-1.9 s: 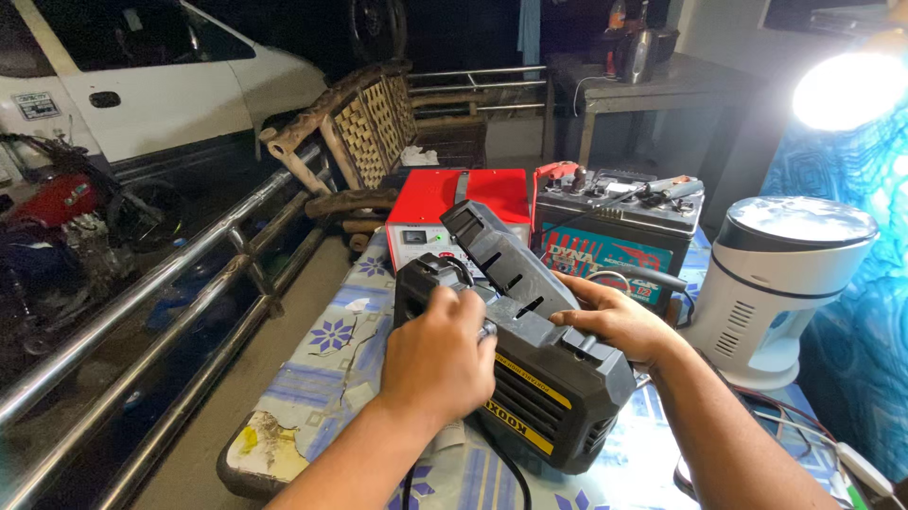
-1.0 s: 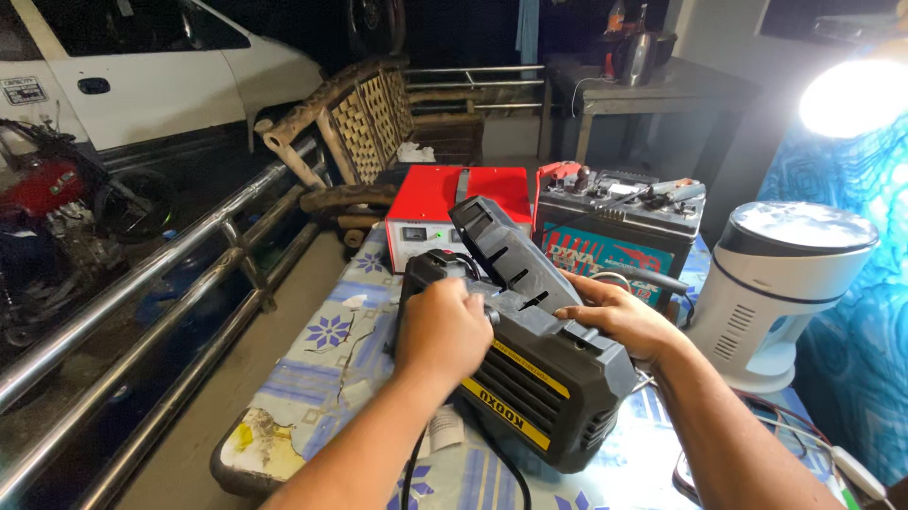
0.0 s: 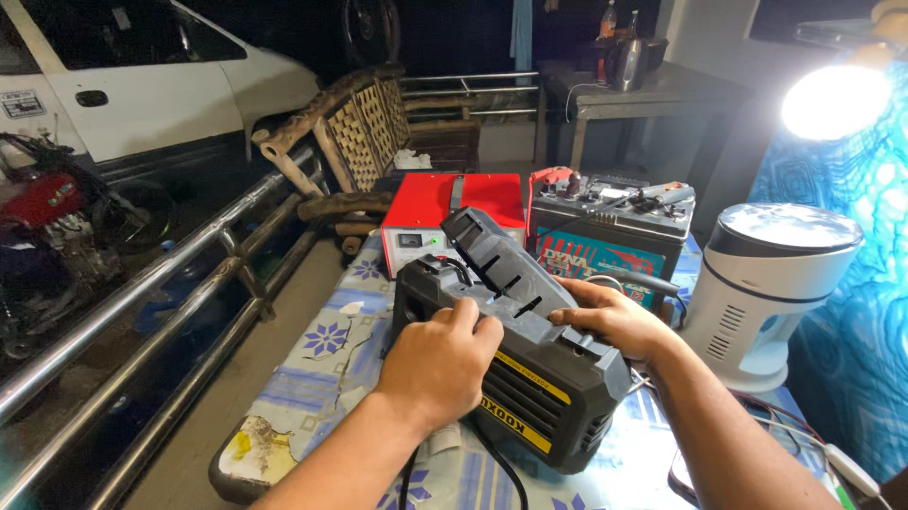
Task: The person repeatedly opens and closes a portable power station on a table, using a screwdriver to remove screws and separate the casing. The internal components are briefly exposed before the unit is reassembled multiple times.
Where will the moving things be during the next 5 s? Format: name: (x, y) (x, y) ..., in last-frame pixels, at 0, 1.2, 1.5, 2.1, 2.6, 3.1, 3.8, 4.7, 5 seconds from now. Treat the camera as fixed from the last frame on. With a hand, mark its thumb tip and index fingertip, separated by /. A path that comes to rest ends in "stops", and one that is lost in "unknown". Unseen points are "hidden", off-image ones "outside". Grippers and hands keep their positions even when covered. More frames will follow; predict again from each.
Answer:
black and yellow plastic casing: (514, 347) (513, 355) (504, 355) (496, 361) (479, 357) (491, 352) (474, 335) (445, 314) (425, 310)
screwdriver: hidden (512, 286) (504, 293) (494, 317) (434, 335) (428, 318) hidden (437, 307) (417, 301)
motor assembly with white fan: hidden hidden hidden hidden hidden hidden (512, 378) (499, 351) (484, 339)
left hand: (483, 357)/(482, 340) (508, 301)/(496, 292) (499, 307)/(488, 300) (492, 329)/(476, 332) (436, 349)/(422, 350) (427, 336)/(417, 336) (494, 321)/(434, 307) (413, 301)/(406, 287) (400, 297)/(387, 279)
right hand: (557, 318)/(549, 286) (540, 322)/(542, 290) (527, 324)/(530, 288) (520, 336)/(509, 285) (544, 321)/(548, 307) (566, 292)/(545, 319) (551, 255)/(527, 263) (506, 366)/(529, 352) (496, 343)/(499, 350)

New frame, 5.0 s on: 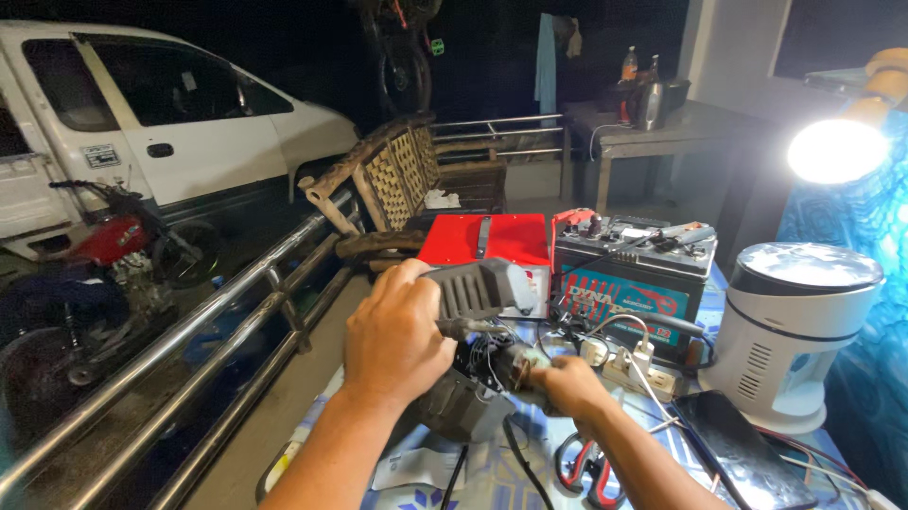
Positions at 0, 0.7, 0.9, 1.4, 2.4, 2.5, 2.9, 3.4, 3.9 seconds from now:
black and yellow plastic casing: (461, 337) (432, 373) (431, 376) (448, 366) (433, 361) (438, 363) (471, 385) (459, 395) (467, 398)
screwdriver: (454, 329) (339, 394) (334, 388) (419, 348) (329, 298) (324, 299) (340, 352) (347, 382) (344, 359)
motor assembly with white fan: (514, 368) (528, 325) (531, 321) (533, 317) (545, 322) (556, 318) (574, 306) (561, 302) (561, 302)
left hand: (439, 325)/(427, 309) (357, 366)/(331, 383) (359, 364)/(332, 384) (418, 337)/(393, 321) (364, 292)/(352, 309) (361, 295)/(350, 315) (374, 341)/(364, 363) (381, 359)/(372, 380) (372, 342)/(366, 362)
right hand: (525, 373)/(528, 381) (550, 306)/(578, 273) (553, 299)/(594, 246) (550, 296)/(578, 251) (575, 304)/(604, 270) (584, 294)/(612, 265) (586, 274)/(607, 249) (510, 380)/(530, 358) (519, 456)/(517, 452)

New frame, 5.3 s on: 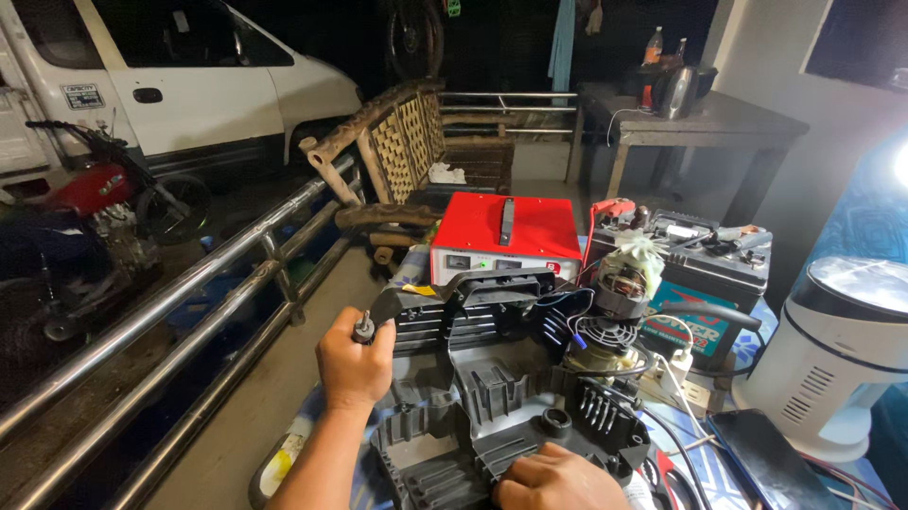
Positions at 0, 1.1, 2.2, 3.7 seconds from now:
black and yellow plastic casing: (490, 397) (479, 384) (477, 372) (489, 355)
screwdriver: (363, 329) (436, 314) (451, 296) (392, 384)
left hand: (387, 320)/(373, 335) (451, 306)/(420, 307) (472, 293)/(439, 277) (420, 376)/(430, 388)
right hand: (514, 509)/(523, 501) (536, 506)/(534, 435) (555, 401)/(533, 392) (555, 360)/(569, 334)

